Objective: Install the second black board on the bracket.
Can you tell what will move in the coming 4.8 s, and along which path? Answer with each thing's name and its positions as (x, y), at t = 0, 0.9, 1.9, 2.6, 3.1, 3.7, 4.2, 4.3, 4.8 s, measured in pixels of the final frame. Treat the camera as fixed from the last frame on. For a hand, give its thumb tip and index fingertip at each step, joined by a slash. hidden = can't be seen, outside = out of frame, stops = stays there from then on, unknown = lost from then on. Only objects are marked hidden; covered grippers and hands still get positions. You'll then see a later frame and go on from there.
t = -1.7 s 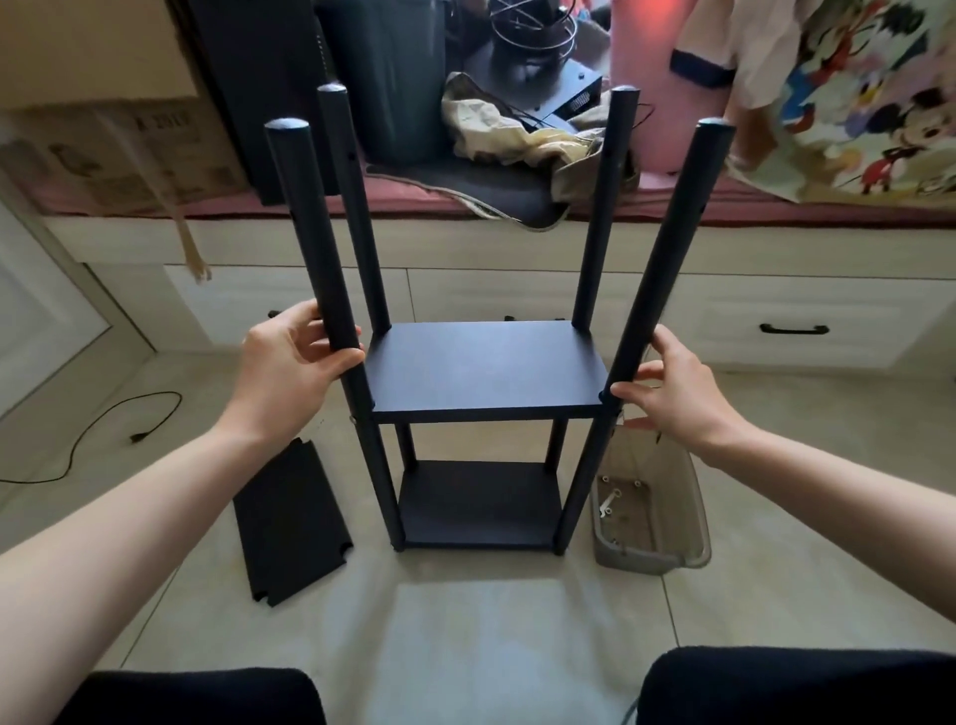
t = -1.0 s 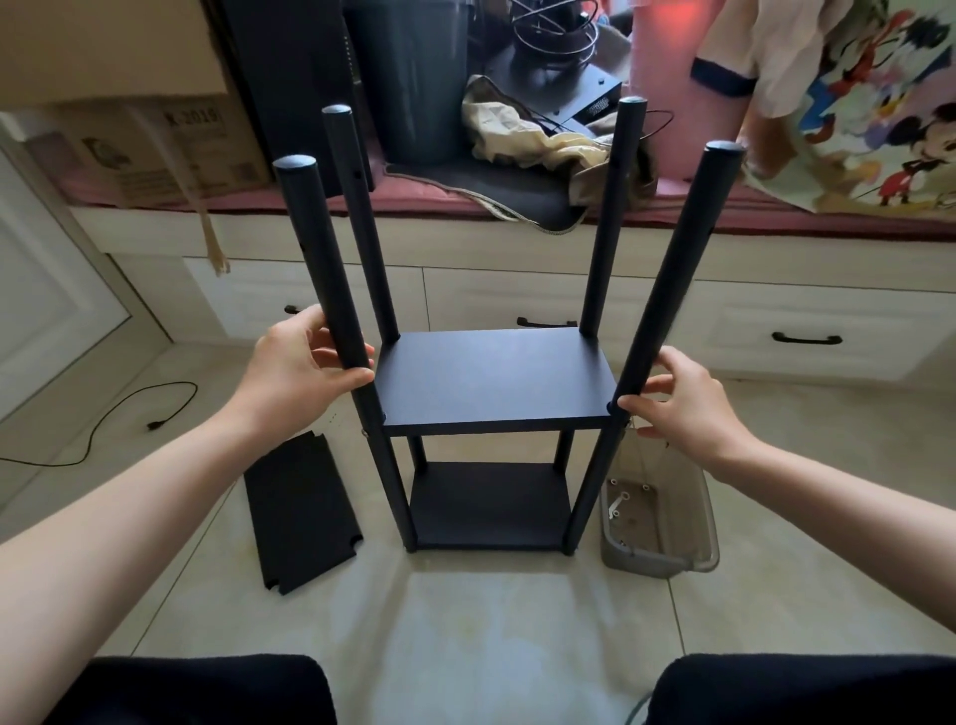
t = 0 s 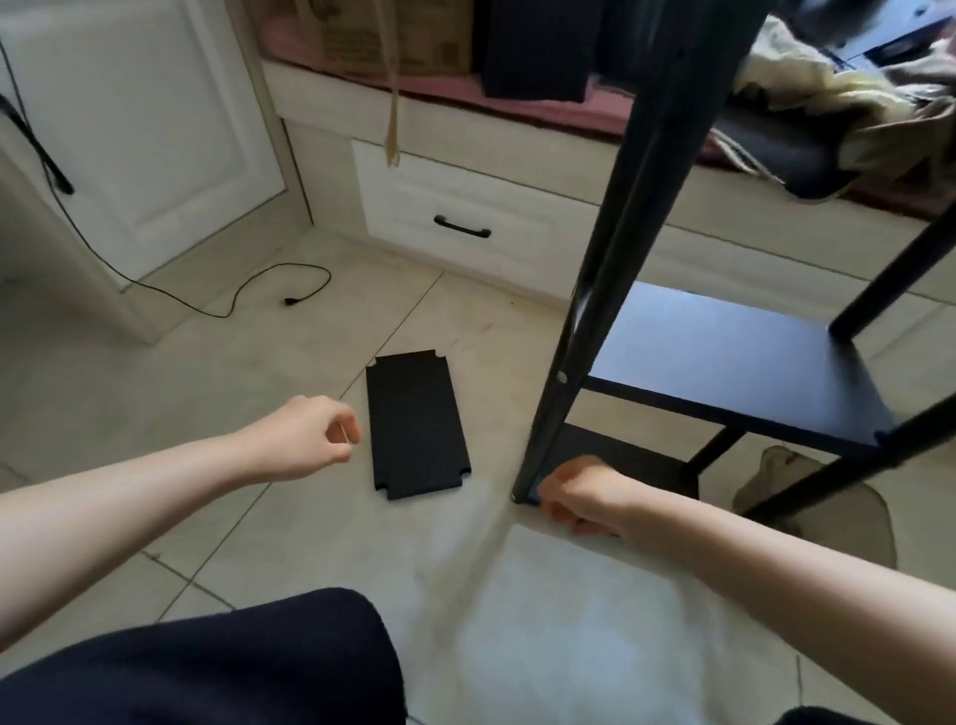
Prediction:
black notched shelf board: (417, 423) (417, 423) (420, 422) (425, 456) (528, 499) (674, 441) (942, 220) outside outside
left hand: (352, 450)/(357, 448) (386, 508)/(375, 474) (372, 451)/(379, 459) (306, 376)/(328, 394) (378, 387)/(400, 415) (506, 378)/(507, 383) unknown
right hand: (544, 489)/(540, 507) (454, 488)/(464, 470) (452, 461)/(450, 459) (537, 491)/(520, 489) (757, 545)/(721, 508) outside/(927, 520) outside unknown

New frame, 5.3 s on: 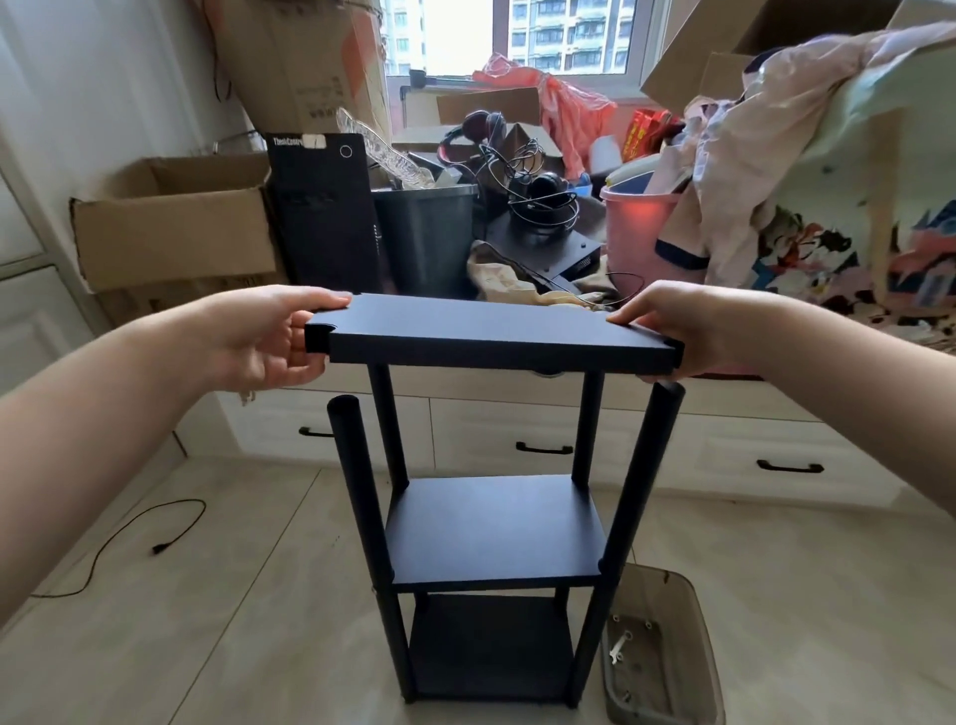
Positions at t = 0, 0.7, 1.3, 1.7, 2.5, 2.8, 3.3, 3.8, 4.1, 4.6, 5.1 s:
black notched shelf board: (493, 329) (497, 342) (502, 346) (501, 346) (498, 343) (498, 343) (501, 345) (500, 347) (500, 340) (499, 343) (500, 361)
left hand: (351, 305)/(353, 318) (365, 316)/(369, 331) (369, 331)/(372, 337) (368, 316)/(374, 337) (372, 315)/(374, 333) (380, 314)/(380, 321) (376, 313)/(375, 326) (376, 312)/(381, 330) (370, 302)/(374, 328) (372, 313)/(373, 332) (370, 322)/(372, 349)
right hand: (607, 329)/(611, 346) (605, 331)/(600, 348) (611, 332)/(610, 347) (610, 330)/(603, 340) (608, 323)/(604, 334) (608, 324)/(607, 334) (613, 320)/(604, 327) (605, 322)/(603, 335) (608, 323)/(607, 333) (612, 327)/(614, 334) (607, 331)/(613, 345)

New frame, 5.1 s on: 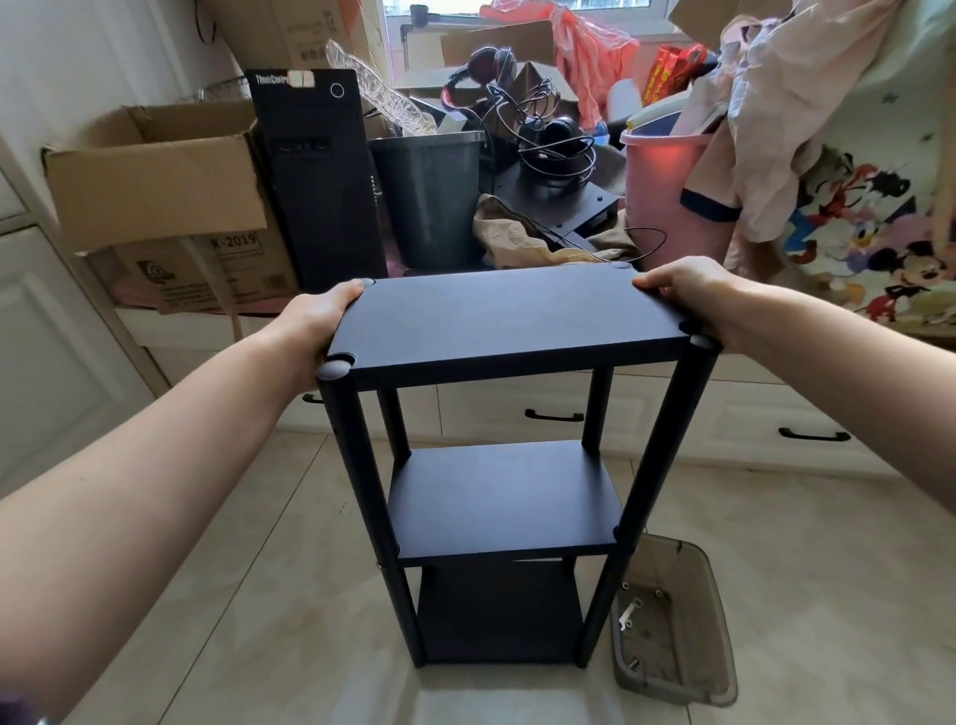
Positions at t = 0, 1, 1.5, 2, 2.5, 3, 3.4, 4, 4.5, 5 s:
black notched shelf board: (508, 320) (505, 319) (503, 318) (502, 328) (506, 365) (507, 362) (501, 362) (499, 372) stops
left hand: (362, 277)/(365, 307) (364, 273)/(374, 290) (368, 274)/(375, 291) (369, 285)/(372, 312) (398, 335)/(391, 366) (386, 340)/(392, 363) (385, 341)/(391, 365) (386, 352)/(395, 370) (390, 367)/(400, 386) (389, 358)/(396, 378)
right hand: (629, 285)/(636, 301) (621, 274)/(628, 298) (620, 277)/(615, 296) (622, 282)/(617, 304) (612, 308)/(604, 336) (611, 304)/(604, 327) (609, 305)/(601, 331) (606, 316)/(596, 340) (610, 327)/(592, 353) (608, 327)/(599, 350)

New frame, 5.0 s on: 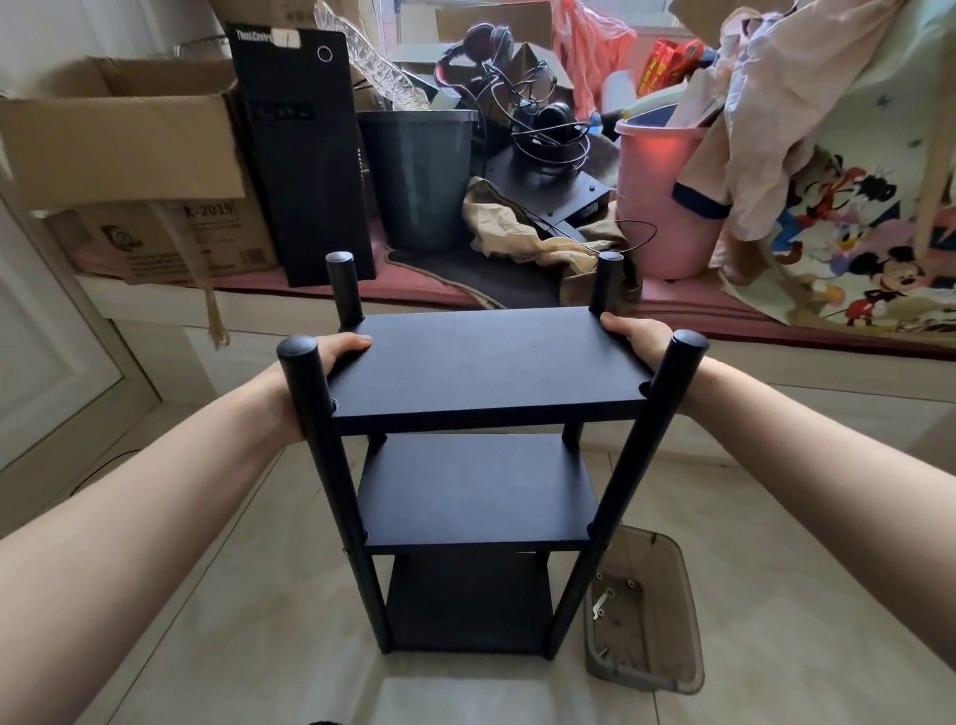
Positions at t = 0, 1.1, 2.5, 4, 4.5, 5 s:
black four-post shelf rack: (476, 490) (476, 490) (476, 490) (474, 495) (476, 526) (478, 516)
left hand: (371, 339)/(378, 359) (356, 242)/(348, 358) (359, 243)/(367, 334) (432, 395)/(440, 384) (604, 523)/(594, 497) (592, 497)/(583, 486)
right hand: (597, 316)/(587, 339) (614, 239)/(591, 315) (596, 247)/(568, 273) (611, 384)/(580, 410) (595, 409)/(564, 425) (596, 412)/(561, 438)

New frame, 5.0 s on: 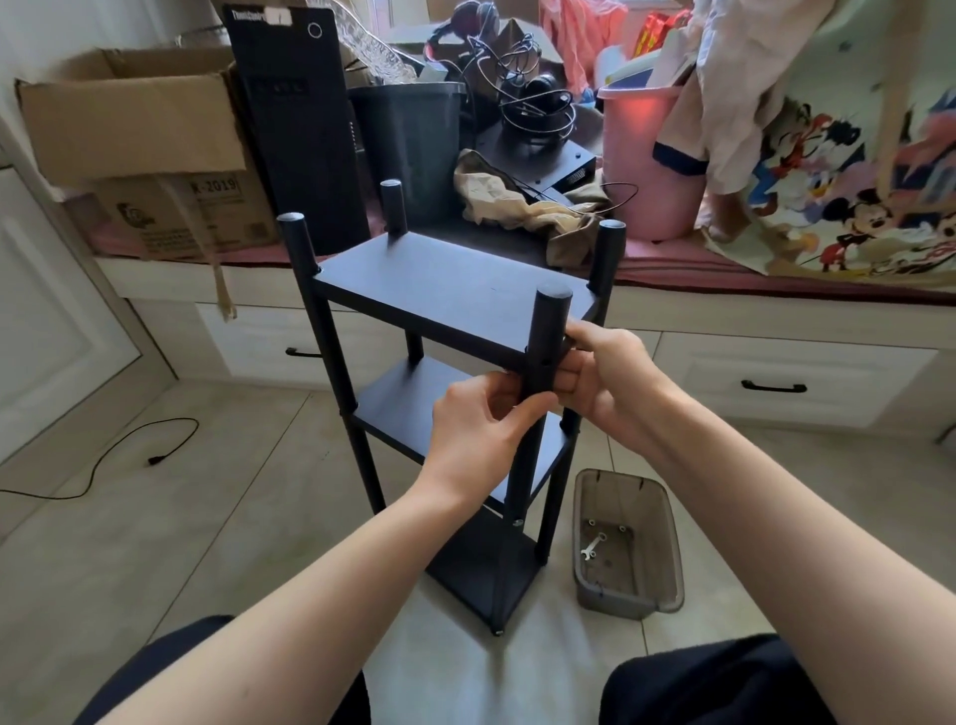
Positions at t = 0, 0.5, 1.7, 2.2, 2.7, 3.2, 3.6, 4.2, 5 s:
black notched shelf board: (453, 292) (454, 286) (433, 283) (408, 284) (415, 283) (409, 286) (412, 290) (421, 284) (419, 272)
black four-post shelf rack: (460, 429) (463, 427) (441, 427) (420, 428) (418, 427) (415, 428) (420, 431) (430, 428) (426, 425)
left hand: (553, 392)/(546, 385) (524, 390)/(483, 360) (377, 382)/(383, 350) (397, 371)/(409, 401) (436, 324)/(450, 327) (438, 322)/(460, 326) (444, 327)/(461, 331) (407, 306)/(419, 303) (393, 298)/(405, 292)
right hand: (558, 324)/(530, 351) (542, 326)/(518, 354) (504, 375)/(519, 316) (465, 375)/(468, 309) (522, 259)/(488, 305) (485, 253)/(444, 291) (493, 268)/(471, 308) (472, 308)/(470, 305) (480, 287)/(480, 291)

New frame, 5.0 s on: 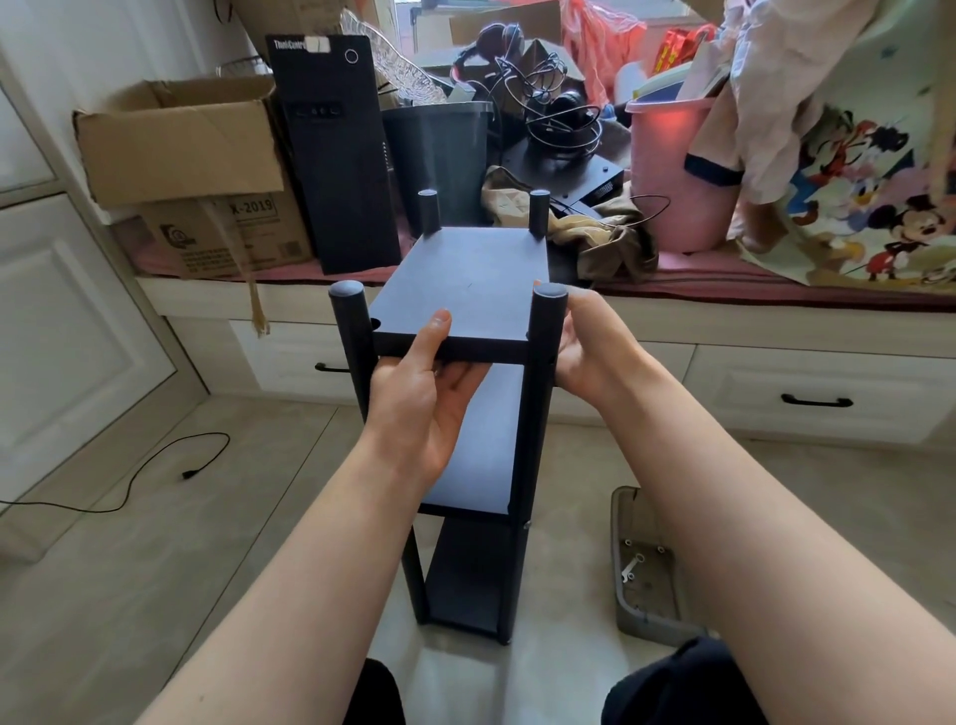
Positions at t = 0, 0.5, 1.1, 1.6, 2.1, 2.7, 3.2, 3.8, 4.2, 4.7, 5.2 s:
black notched shelf board: (465, 287) (467, 286) (471, 286) (504, 301) (503, 313) (500, 321) (505, 325) (504, 317) (504, 306) (483, 294) (473, 293)
black four-post shelf rack: (466, 441) (467, 444) (482, 445) (533, 447) (542, 449) (537, 457) (542, 451) (543, 445) (533, 450) (489, 445) (467, 441)
translucent gray plastic bin: (654, 571) (654, 571) (654, 571) (654, 571) (672, 559) (632, 598) stops
small silver screw: hidden hidden hidden hidden hidden hidden hidden hidden (593, 524) (589, 337) hidden
left hand: (443, 313)/(451, 307) (538, 369)/(475, 298) (559, 363)/(517, 317) (576, 353)/(535, 317) (575, 356)/(531, 325) (577, 356)/(535, 326) (578, 357)/(536, 328) (579, 355)/(537, 326) (581, 358)/(545, 326) (585, 357)/(542, 322) (565, 352)/(517, 303)
right hand: (525, 301)/(521, 305) (525, 306)/(508, 301) (562, 294)/(536, 314) (629, 470)/(619, 473) (620, 593)/(623, 577) (621, 608)/(609, 610) (621, 651)/(621, 641) (614, 645)/(613, 639) (601, 526)/(597, 525) (584, 300)/(578, 339) (540, 309)/(542, 336)

